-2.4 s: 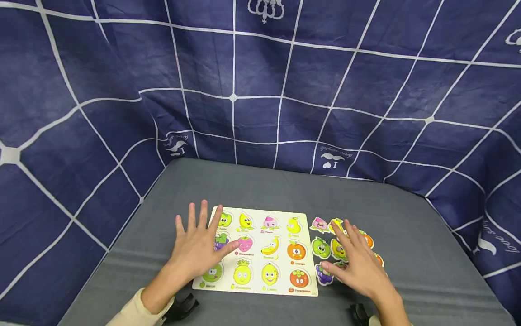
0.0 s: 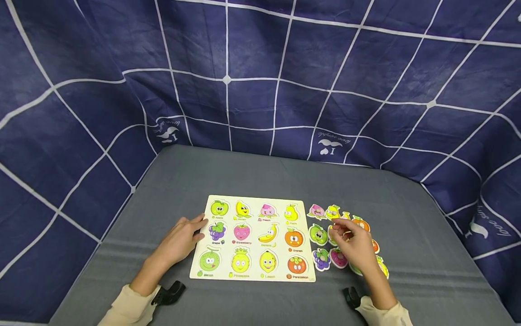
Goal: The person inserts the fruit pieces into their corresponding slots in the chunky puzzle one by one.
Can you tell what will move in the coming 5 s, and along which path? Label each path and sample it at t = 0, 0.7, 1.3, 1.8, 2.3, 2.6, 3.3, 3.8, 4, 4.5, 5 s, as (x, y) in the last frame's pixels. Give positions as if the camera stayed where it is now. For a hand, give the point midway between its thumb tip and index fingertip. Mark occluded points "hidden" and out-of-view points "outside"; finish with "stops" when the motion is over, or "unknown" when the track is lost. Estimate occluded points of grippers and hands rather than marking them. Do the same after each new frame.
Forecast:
green apple puzzle piece: (318, 235) (318, 234) (318, 234) (317, 234) (317, 234) (317, 234) (319, 231) (315, 228) (311, 227) (303, 227) (295, 226)
right hand: (331, 230) (322, 238) (320, 239) (319, 239) (319, 239) (320, 239) (324, 234) (319, 231) (316, 231) (306, 230) (298, 229)

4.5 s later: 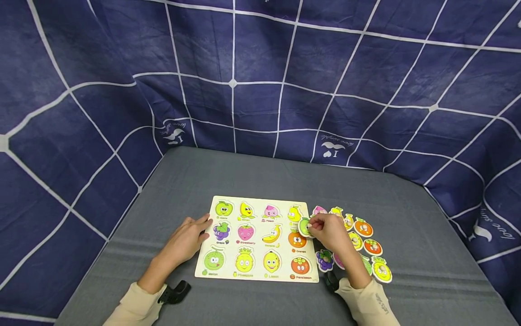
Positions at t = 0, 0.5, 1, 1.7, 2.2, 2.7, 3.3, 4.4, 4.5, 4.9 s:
green apple puzzle piece: (306, 227) (299, 226) (291, 225) (283, 223) (276, 221) (271, 219) (266, 216) (254, 213) (253, 213) (248, 212)
right hand: (309, 230) (301, 230) (293, 228) (284, 226) (278, 223) (273, 221) (268, 219) (255, 214) (254, 214) (250, 214)

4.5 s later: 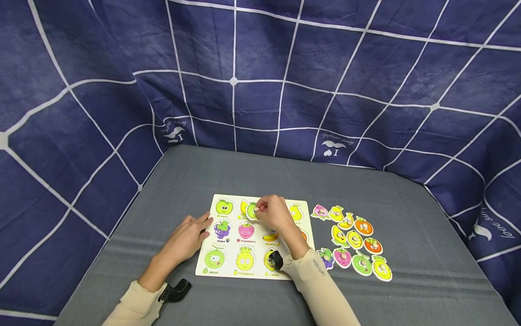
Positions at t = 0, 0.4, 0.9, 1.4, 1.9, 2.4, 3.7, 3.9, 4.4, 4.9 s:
green apple puzzle piece: (253, 212) (249, 211) (243, 211) (238, 210) (234, 209) (229, 207) stops
right hand: (255, 213) (250, 213) (243, 212) (238, 210) (234, 210) (229, 209) (222, 208) (222, 208) (227, 206) (233, 206)

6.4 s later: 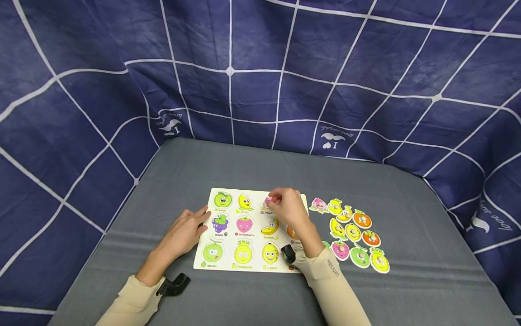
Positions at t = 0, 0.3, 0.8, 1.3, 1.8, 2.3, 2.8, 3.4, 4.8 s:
right hand: (265, 202) (274, 204) (286, 205) (296, 211) (308, 216) (318, 219) (329, 224) (340, 227) (337, 233)

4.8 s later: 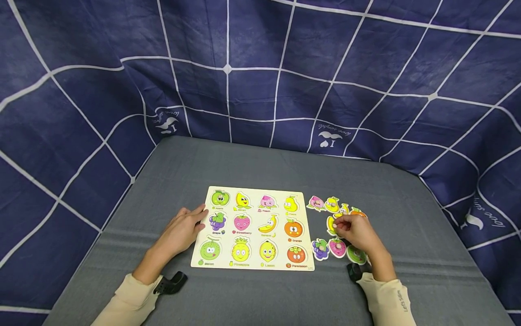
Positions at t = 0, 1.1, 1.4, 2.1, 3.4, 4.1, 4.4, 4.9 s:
yellow mango puzzle piece: (334, 225) (334, 226) (333, 224) (329, 221) (314, 216) (304, 214) (299, 213) (294, 211)
right hand: (334, 230) (334, 229) (333, 228) (329, 226) (314, 221) (303, 218) (298, 216) (293, 215)

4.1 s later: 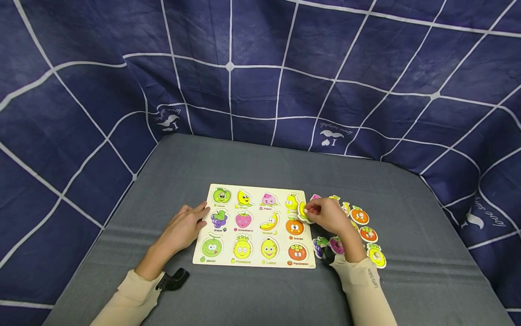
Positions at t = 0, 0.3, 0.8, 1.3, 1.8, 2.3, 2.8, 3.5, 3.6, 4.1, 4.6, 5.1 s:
yellow mango puzzle piece: (305, 212) (301, 211) (296, 209) (289, 207) (284, 206) (277, 204) (270, 202) (262, 200) (261, 199) (256, 198) (249, 197) (244, 196)
right hand: (304, 216) (300, 214) (295, 214) (288, 212) (281, 210) (275, 207) (269, 206) (260, 203) (259, 203) (254, 200) (246, 200) (241, 200)

